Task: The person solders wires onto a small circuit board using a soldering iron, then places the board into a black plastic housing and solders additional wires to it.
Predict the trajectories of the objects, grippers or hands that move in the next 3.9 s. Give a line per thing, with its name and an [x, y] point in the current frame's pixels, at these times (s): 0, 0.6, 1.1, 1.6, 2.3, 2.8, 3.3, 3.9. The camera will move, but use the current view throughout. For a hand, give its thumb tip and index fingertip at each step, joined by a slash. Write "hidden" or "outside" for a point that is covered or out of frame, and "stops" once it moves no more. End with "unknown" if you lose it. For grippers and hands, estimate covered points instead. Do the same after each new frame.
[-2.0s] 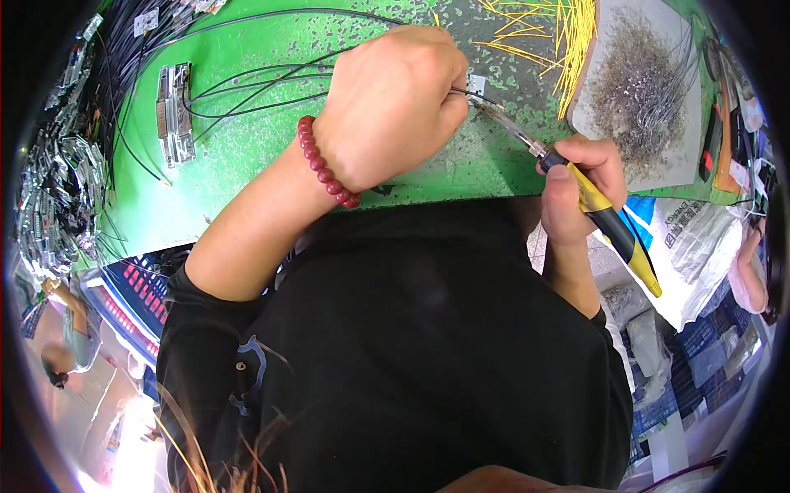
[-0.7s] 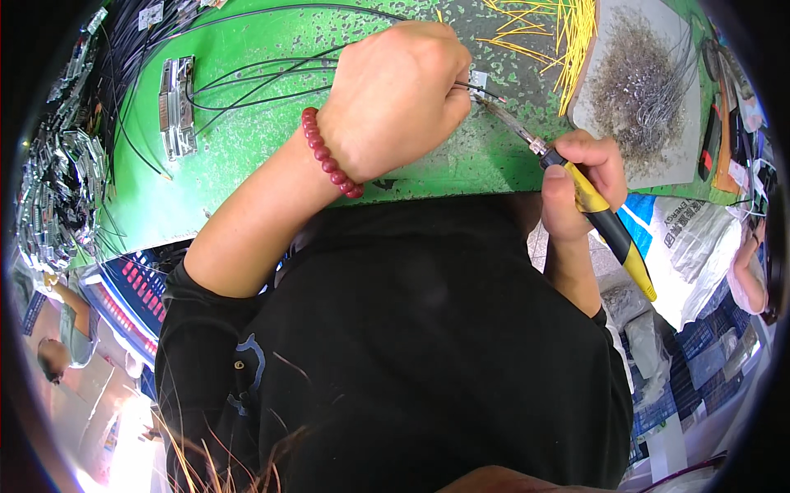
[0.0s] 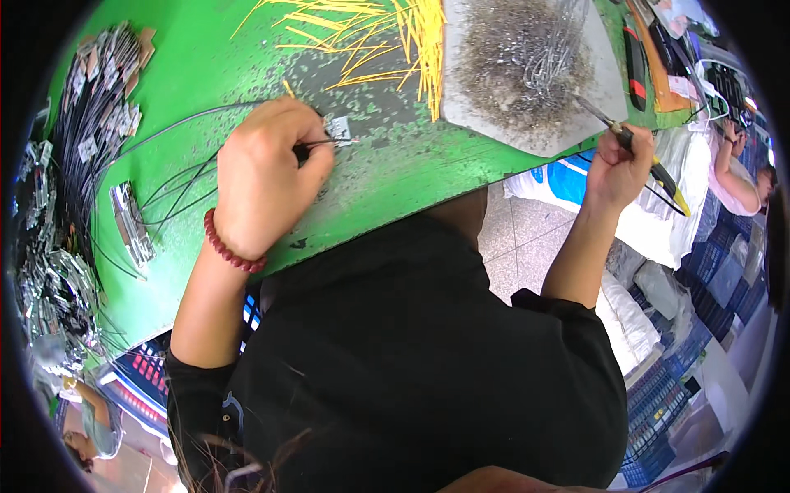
yellow and black soldering iron: [642, 153] [640, 150] [642, 153] [502, 163] [502, 165] [507, 164] [494, 166] [509, 163]
right hand: [634, 135]/[628, 133] [615, 121]/[620, 123] [626, 131]/[625, 136] [451, 148]/[471, 136] [452, 153]/[474, 130] [461, 152]/[478, 131] [442, 159]/[464, 132] [464, 151]/[477, 132]

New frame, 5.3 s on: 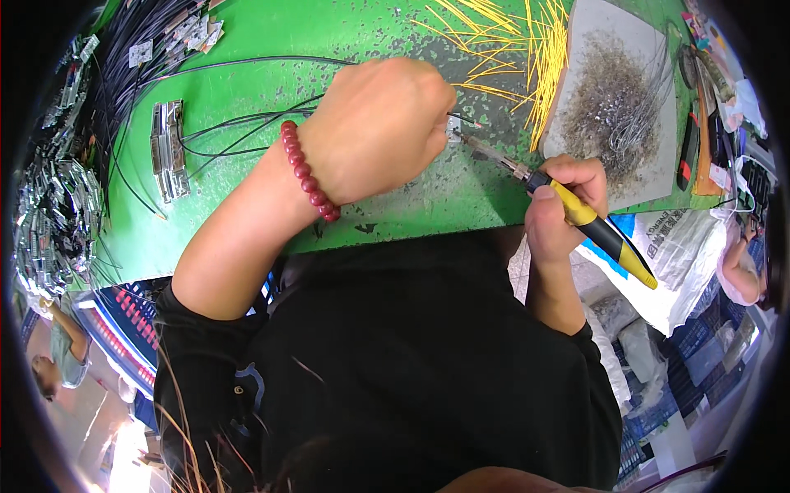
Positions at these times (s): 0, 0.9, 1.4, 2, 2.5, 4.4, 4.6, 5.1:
yellow and black soldering iron: [576, 210] [582, 210] [579, 211] [543, 168] [550, 176] [575, 213] [574, 212] [580, 215]
bunch of black wires with chrome strips: [253, 128] [248, 137] [254, 144] [251, 150] [249, 152] hidden [277, 136] [275, 137]
left hand: [432, 125]/[414, 117] [429, 122]/[417, 118] [430, 125]/[430, 119] [434, 131]/[430, 116] [446, 118]/[440, 105] unknown
right hand: [533, 184]/[554, 172] [552, 185]/[573, 175] [542, 186]/[561, 173] [480, 131]/[502, 94] [493, 134]/[518, 106] [539, 187]/[552, 169] [535, 188]/[548, 171] [555, 195]/[562, 173]

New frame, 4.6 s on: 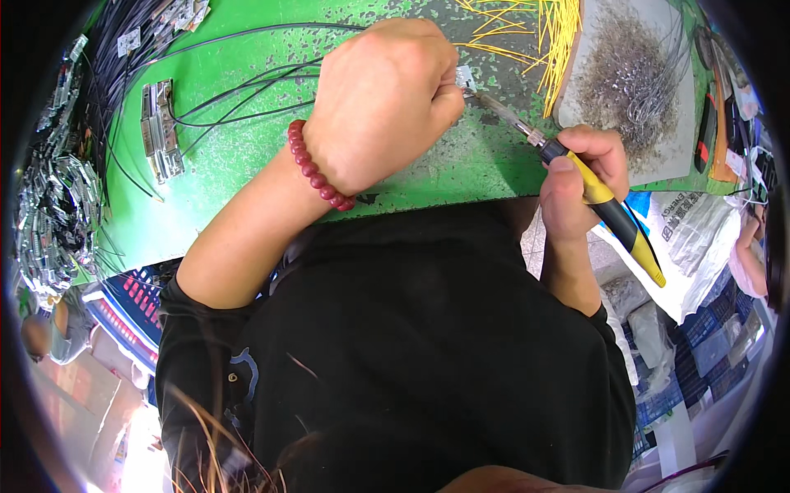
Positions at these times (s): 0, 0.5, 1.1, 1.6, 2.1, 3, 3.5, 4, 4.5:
yellow and black soldering iron: [592, 185] [600, 188] [600, 188] [596, 182] [593, 178] [532, 169] [538, 144] [646, 214] [662, 138]
bunch of black wires with chrome strips: [247, 95] [245, 96] [247, 94] [245, 95] [244, 96] [232, 99] [178, 132] stops
small white circuit board: [464, 80] [464, 80] [465, 80] [465, 80] [465, 80] [459, 85] [462, 100] stops
left hand: [438, 82]/[429, 83] [441, 83]/[430, 82] [438, 84]/[433, 77] [447, 78]/[438, 73] [442, 78]/[434, 74] [427, 99]/[418, 94] unknown
right hand: [551, 157]/[564, 139] [573, 164]/[579, 142] [570, 162]/[577, 141] [555, 153]/[568, 134] [553, 150]/[566, 131] [483, 119]/[486, 85] [486, 100]/[498, 78] [632, 144]/[637, 120] [616, 58]/[643, 23]

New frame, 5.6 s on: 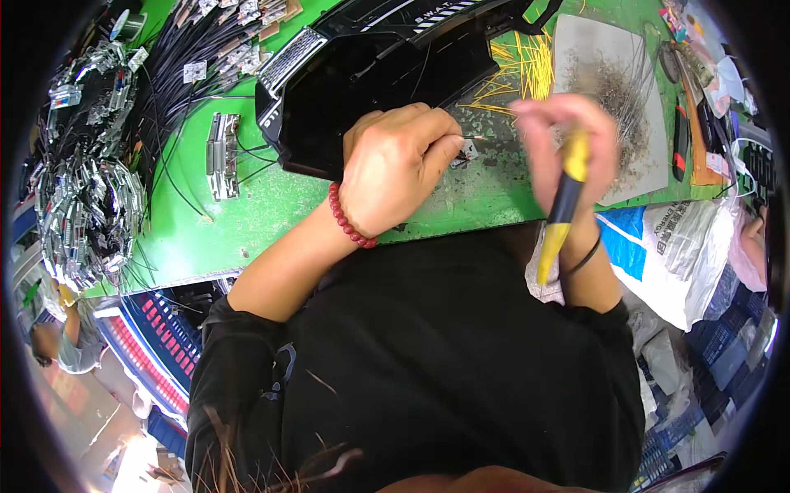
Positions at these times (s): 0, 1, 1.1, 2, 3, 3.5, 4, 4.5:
yellow and black soldering iron: [573, 166] [535, 176] [535, 176] [542, 176] [534, 176] [527, 193] [534, 154] [503, 175]
right hand: [512, 118]/[550, 86] [484, 146]/[499, 120] [483, 145]/[499, 118] [493, 149]/[510, 120] [486, 154]/[499, 123] [486, 157]/[504, 129] [475, 135]/[487, 94] [474, 162]/[470, 129]

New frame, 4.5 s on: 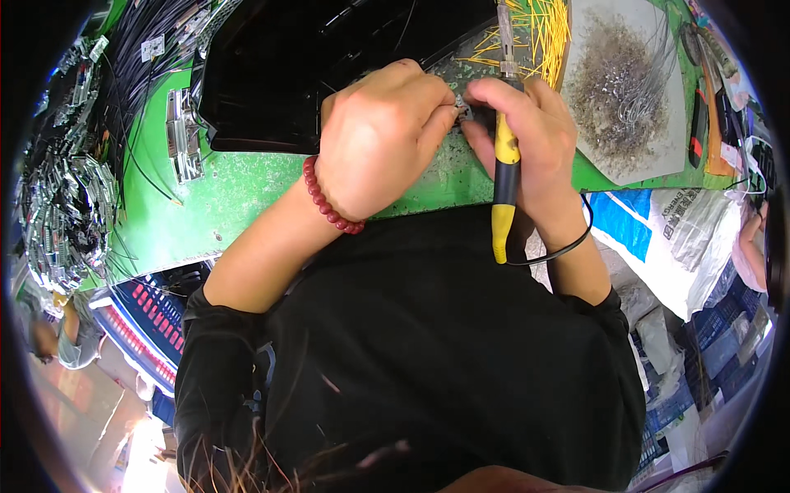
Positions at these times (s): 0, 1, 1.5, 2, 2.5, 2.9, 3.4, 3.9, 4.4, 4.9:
yellow and black soldering iron: [506, 142] [691, 225] [675, 210] [676, 209] [620, 180] [589, 177] [583, 172] stops
left hand: [441, 106]/[442, 102] [431, 105]/[430, 112] [432, 104]/[429, 107] [428, 104]/[425, 107] [437, 102]/[435, 106] [438, 102]/[435, 105] [441, 100]/[436, 105] [441, 99]/[435, 106] stops
right hand: [471, 125]/[468, 86] [694, 201]/[685, 171] [666, 177]/[669, 174] [670, 175]/[672, 172] [598, 166]/[604, 142] [549, 153]/[560, 139] [541, 151]/[551, 134] [545, 154]/[557, 136] [540, 154]/[553, 136] [532, 156]/[550, 137]

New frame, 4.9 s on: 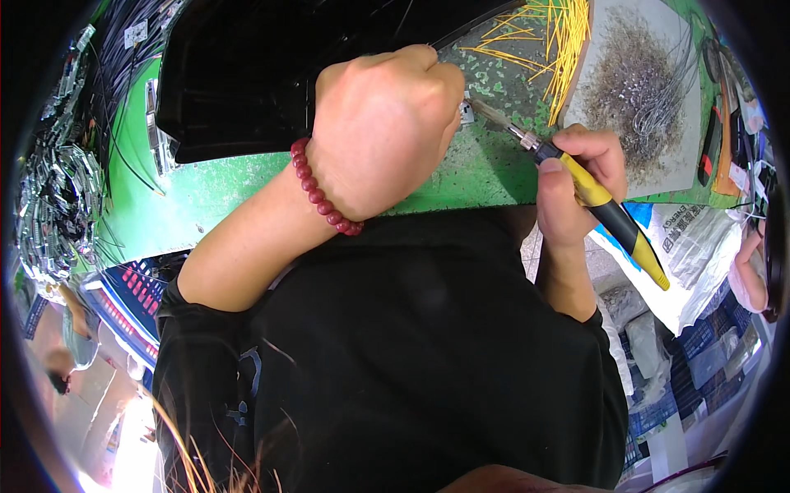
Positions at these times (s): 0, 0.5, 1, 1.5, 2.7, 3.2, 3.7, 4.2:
yellow and black soldering iron: [588, 187] [596, 197] [589, 192] [595, 188] [617, 181] [584, 206] [597, 206] [576, 192]
right hand: [538, 163]/[560, 143] [553, 168]/[575, 154] [539, 164]/[563, 147] [559, 158]/[586, 134] [602, 173]/[593, 86] [542, 174]/[557, 155] [558, 175]/[571, 158] [522, 137]/[540, 107]

